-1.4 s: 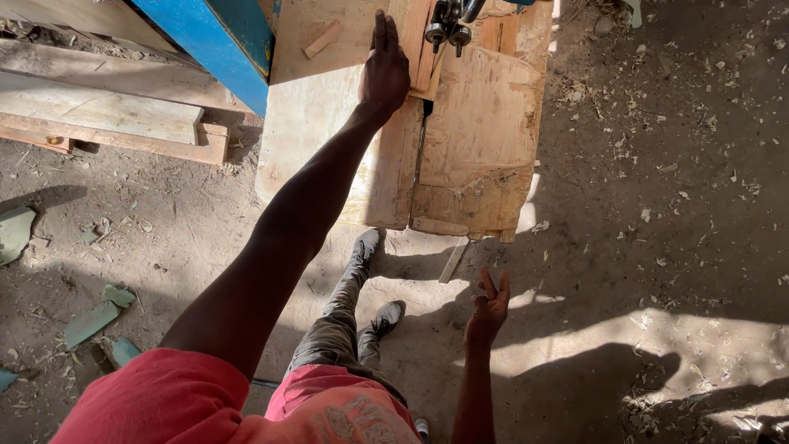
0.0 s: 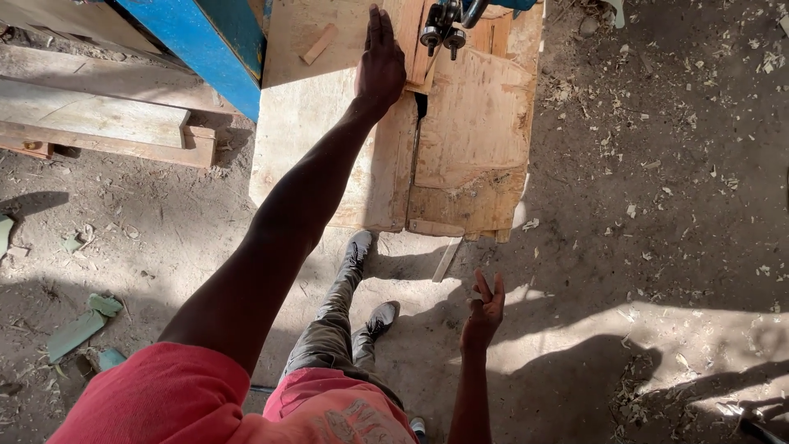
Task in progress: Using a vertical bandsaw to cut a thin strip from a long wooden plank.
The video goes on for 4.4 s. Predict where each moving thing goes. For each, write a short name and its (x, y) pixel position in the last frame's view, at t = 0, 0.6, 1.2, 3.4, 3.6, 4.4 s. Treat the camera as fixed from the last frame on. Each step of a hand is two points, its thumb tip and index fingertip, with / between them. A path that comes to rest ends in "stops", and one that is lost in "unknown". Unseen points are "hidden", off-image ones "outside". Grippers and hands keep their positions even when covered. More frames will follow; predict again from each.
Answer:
long wooden plank: (412, 42) (414, 38) (415, 35) hidden outside (300, 156)
right hand: (472, 300)/(501, 275) (472, 300)/(502, 276) (473, 301)/(502, 277) (481, 376)/(512, 359) (474, 396)/(504, 382) (449, 395)/(465, 367)

